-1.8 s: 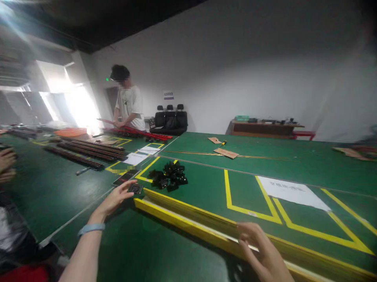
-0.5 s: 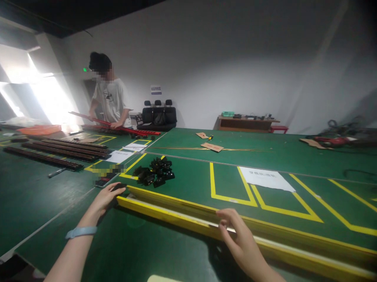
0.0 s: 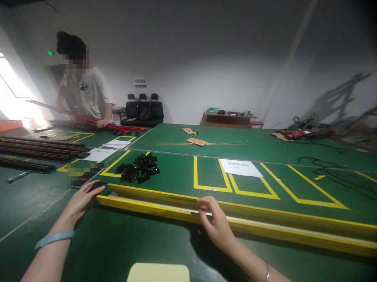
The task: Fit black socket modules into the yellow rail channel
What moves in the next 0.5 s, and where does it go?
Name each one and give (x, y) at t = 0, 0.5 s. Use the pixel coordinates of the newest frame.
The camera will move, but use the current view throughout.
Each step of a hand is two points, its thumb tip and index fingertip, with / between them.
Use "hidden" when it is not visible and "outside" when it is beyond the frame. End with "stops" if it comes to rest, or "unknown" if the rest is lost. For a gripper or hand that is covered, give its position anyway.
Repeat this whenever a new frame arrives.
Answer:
long yellow rail channel: (218, 217) (230, 218)
right hand: (203, 210)/(198, 204) (226, 208)/(228, 195)

